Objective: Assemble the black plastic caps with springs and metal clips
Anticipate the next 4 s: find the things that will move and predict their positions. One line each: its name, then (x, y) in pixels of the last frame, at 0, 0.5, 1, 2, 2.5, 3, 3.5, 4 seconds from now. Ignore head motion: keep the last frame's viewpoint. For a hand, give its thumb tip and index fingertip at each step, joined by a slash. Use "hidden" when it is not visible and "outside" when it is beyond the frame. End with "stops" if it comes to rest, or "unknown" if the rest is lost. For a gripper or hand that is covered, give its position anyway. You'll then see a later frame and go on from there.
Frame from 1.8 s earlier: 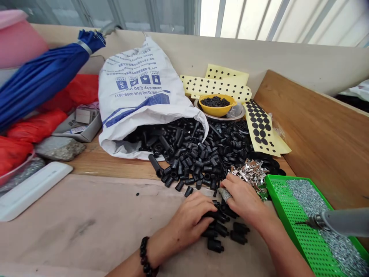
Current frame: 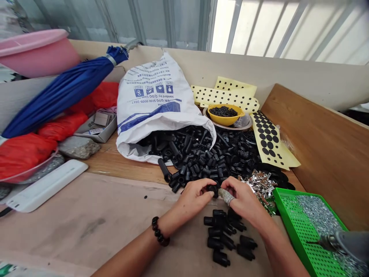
black plastic cap: (212, 189) (217, 194) (228, 202) (193, 184) (197, 191) (222, 207) (223, 210) (219, 210)
black pin with spring: (221, 190) (232, 192) (236, 195) (216, 192) (207, 191) (227, 196) hidden hidden
left hand: (211, 193)/(218, 186) (220, 194)/(220, 190) (230, 201)/(228, 199) (195, 184)/(196, 179) (197, 191)/(197, 187) (224, 206)/(223, 201) (227, 214)/(227, 209) (223, 214)/(229, 209)
right hand: (230, 196)/(222, 193) (236, 198)/(230, 193) (239, 207)/(242, 213) (213, 208)/(205, 206) (212, 199)/(209, 198) (234, 209)/(229, 211) (235, 215)/(235, 229) (231, 217)/(231, 228)

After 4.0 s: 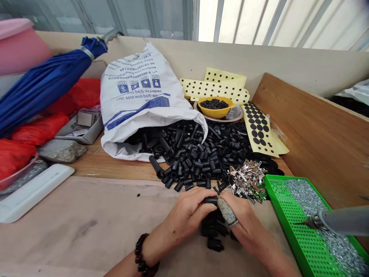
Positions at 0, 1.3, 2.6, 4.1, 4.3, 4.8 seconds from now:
black plastic cap: (211, 201) (211, 204) (217, 209) (217, 212) (218, 212) (212, 212)
left hand: (215, 204)/(220, 198) (215, 208)/(220, 204) (213, 212)/(221, 209) (214, 216)/(223, 211) stops
right hand: (222, 206)/(223, 216) (223, 210)/(222, 219) (224, 211)/(226, 226) (221, 212)/(226, 226) (222, 214)/(223, 226) (222, 219)/(217, 224)

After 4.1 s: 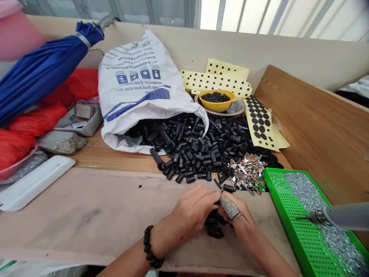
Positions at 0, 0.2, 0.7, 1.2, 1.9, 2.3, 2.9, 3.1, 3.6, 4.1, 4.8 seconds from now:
black plastic cap: (217, 202) (218, 202) (212, 202) (204, 201) (197, 209) stops
black pin with spring: hidden hidden hidden hidden hidden (212, 184) (217, 175) (219, 176) (232, 178) (227, 181) (227, 181)
left hand: (215, 206)/(223, 201) (214, 205)/(223, 200) (216, 204)/(222, 201) (207, 203)/(212, 201) (197, 211)/(203, 209) (213, 186)/(217, 185) (215, 175)/(212, 174) (216, 173)/(214, 173) (213, 186)/(212, 183) (208, 178)/(212, 178) (207, 180)/(213, 176)
right hand: (221, 202)/(226, 215) (222, 204)/(222, 215) (222, 208)/(217, 214) (233, 186)/(224, 185) (229, 183)/(219, 180) (216, 188)/(213, 191) (220, 183)/(221, 185) (221, 181)/(221, 182) (236, 178)/(237, 184) (234, 184)/(233, 188) (235, 185)/(232, 189)

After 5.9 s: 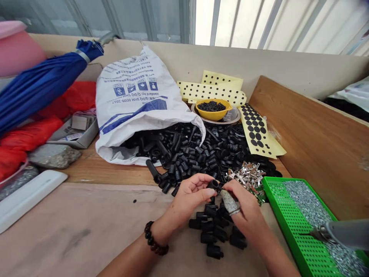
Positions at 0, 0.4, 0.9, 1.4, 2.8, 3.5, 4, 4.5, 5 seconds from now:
black plastic cap: (214, 185) (215, 190) (215, 190) (215, 194) (220, 207) (198, 205) (196, 206) (194, 207) hidden
black plastic cap: hidden hidden hidden hidden hidden hidden hidden (205, 186) (210, 192)
left hand: (215, 190)/(214, 181) (217, 195)/(220, 188) (217, 196)/(219, 187) (217, 196)/(221, 189) (224, 210)/(227, 208) (197, 206)/(203, 206) (206, 198)/(211, 203) (205, 189)/(208, 186) (213, 195)/(221, 191)
right hand: (229, 196)/(223, 197) (225, 198)/(217, 188) (235, 193)/(233, 185) (232, 202)/(220, 195) (230, 215)/(226, 223) (238, 202)/(222, 193) (232, 195)/(220, 191) (233, 191)/(222, 189) (228, 196)/(220, 195)

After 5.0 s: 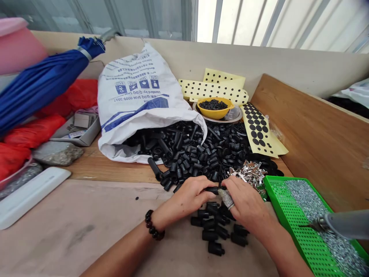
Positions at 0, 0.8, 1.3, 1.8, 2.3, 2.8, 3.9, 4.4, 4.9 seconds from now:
black plastic cap: (212, 190) (218, 198) (213, 189) (209, 197) (210, 196) (210, 196) hidden hidden hidden
black plastic cap: hidden hidden hidden hidden hidden (213, 176) (219, 190) (219, 192) (221, 194)
left hand: (215, 194)/(222, 189) (217, 200)/(223, 195) (215, 191)/(219, 189) (207, 194)/(209, 197) (209, 183)/(208, 184) (213, 180)/(215, 175) (218, 192)/(226, 188) (220, 193)/(226, 192) (222, 194)/(228, 193)
right hand: (230, 195)/(222, 194) (226, 204)/(224, 212) (228, 191)/(221, 194) (225, 191)/(218, 189) (227, 180)/(218, 180) (233, 176)/(228, 176) (228, 194)/(227, 204) (231, 196)/(228, 206) (232, 197)/(231, 206)

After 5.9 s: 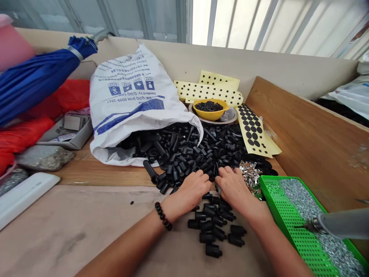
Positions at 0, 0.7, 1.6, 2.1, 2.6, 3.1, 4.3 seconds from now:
black plastic cap: hidden (202, 174) (217, 185) (219, 192) (220, 199) (222, 204) (224, 199)
left hand: (204, 188)/(205, 193) (203, 178)/(209, 173) (216, 183)/(220, 184) (219, 190)/(222, 190) (221, 203)/(226, 197) (221, 196)/(222, 207) (224, 203)/(228, 198)
right hand: (222, 184)/(220, 187) (221, 187)/(215, 184) (231, 189)/(221, 179) (230, 197)/(225, 202) (230, 202)/(235, 214) (234, 214)/(230, 220) (236, 204)/(235, 217)

